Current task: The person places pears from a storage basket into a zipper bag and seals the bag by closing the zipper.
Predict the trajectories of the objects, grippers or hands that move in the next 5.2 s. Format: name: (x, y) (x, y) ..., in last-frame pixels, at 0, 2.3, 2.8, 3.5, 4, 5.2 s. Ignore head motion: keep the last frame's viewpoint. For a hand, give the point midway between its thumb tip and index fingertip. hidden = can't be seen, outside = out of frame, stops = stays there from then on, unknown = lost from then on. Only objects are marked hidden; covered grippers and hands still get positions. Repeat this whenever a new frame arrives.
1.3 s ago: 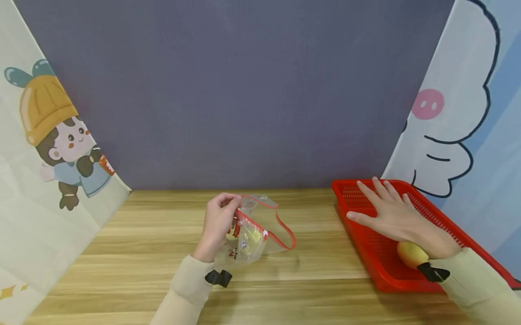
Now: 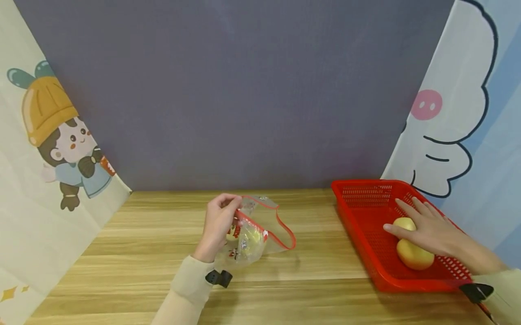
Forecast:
yellow pear: (415, 255) (417, 260) (414, 254) (409, 244) (402, 233) (389, 221)
right hand: (399, 215) (405, 257) unknown

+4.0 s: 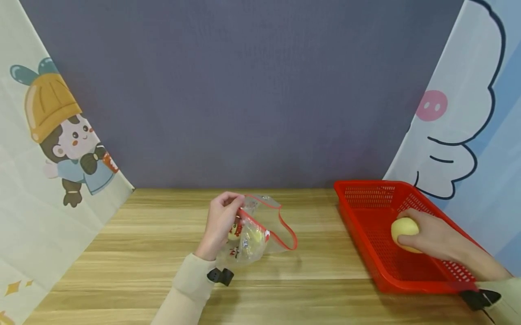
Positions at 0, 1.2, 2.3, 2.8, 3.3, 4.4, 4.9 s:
yellow pear: (408, 235) (396, 222) (365, 203) (338, 211) (321, 212) (291, 221) (282, 223)
left hand: (245, 199) (245, 198) (252, 195) (253, 203) stops
right hand: (402, 231) (389, 215) (359, 197) (334, 204) (318, 206) (287, 217) (278, 219)

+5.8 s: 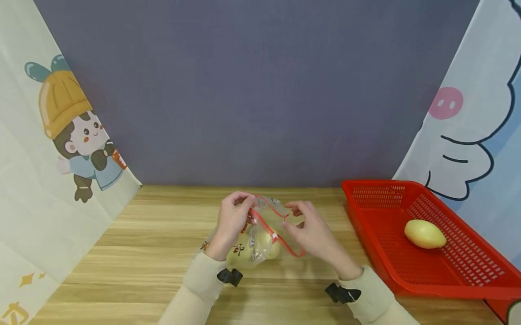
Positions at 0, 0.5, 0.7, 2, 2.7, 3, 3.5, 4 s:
right hand: (286, 217) (286, 217) (287, 218) (331, 200) (356, 193) (363, 190) (377, 193) (390, 194)

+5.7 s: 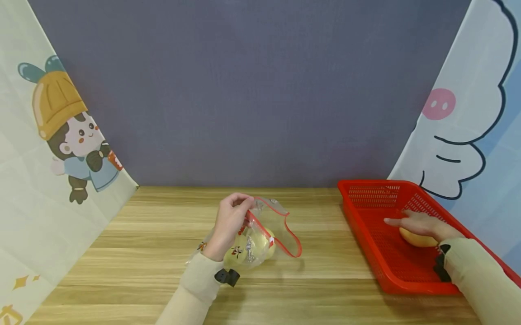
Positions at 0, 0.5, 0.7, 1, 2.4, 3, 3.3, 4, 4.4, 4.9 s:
clear zipper bag with red seal: (256, 235) (256, 235) (256, 235) (255, 234) (255, 234) (260, 234) (260, 234) (261, 235) (261, 235) (266, 230)
yellow pear: (262, 244) (262, 244) (261, 244) (261, 243) (262, 243) (267, 243) (267, 243) (267, 244) (267, 244) (272, 238)
oblong yellow pear: (419, 234) (412, 234) hidden hidden (393, 215) (391, 207) (386, 206) (378, 202) (369, 201) (364, 193)
left hand: (255, 200) (255, 201) (255, 200) (255, 200) (256, 200) (260, 200) (260, 200) (260, 200) (260, 200) (266, 197)

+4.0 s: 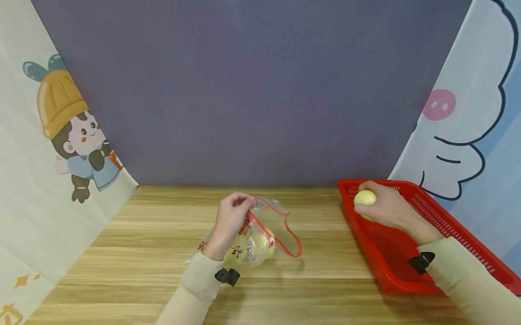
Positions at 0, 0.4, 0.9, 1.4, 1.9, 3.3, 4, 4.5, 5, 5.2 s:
oblong yellow pear: (370, 204) (359, 203) (355, 194) (349, 194) (335, 199) (300, 210) (287, 214) (277, 220) (274, 223) (274, 223)
right hand: (362, 201) (353, 200) (348, 194) (342, 193) (327, 198) (290, 212) (277, 214) (276, 210) (286, 210) (286, 210)

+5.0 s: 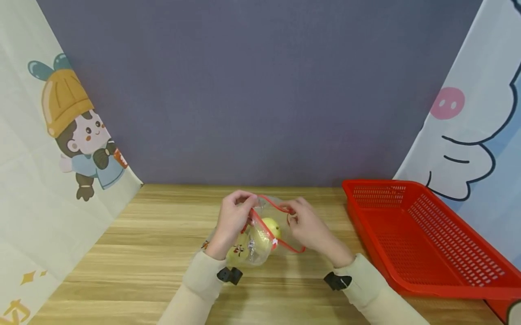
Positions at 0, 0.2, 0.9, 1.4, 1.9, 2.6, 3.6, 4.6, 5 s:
clear zipper bag with red seal: (258, 233) (258, 233) (257, 231) (259, 228) (261, 232) (260, 231) (257, 229) (267, 213) (264, 214)
oblong yellow pear: (269, 230) (270, 230) (268, 231) (266, 241) (268, 248) (275, 245) (277, 244) hidden hidden
left hand: (259, 199) (258, 198) (255, 196) (253, 193) (256, 200) (264, 210) (280, 263) (254, 210) (245, 197)
right hand: (287, 214) (287, 214) (289, 208) (291, 199) (290, 197) (295, 195) (297, 194) (307, 184) (312, 180)

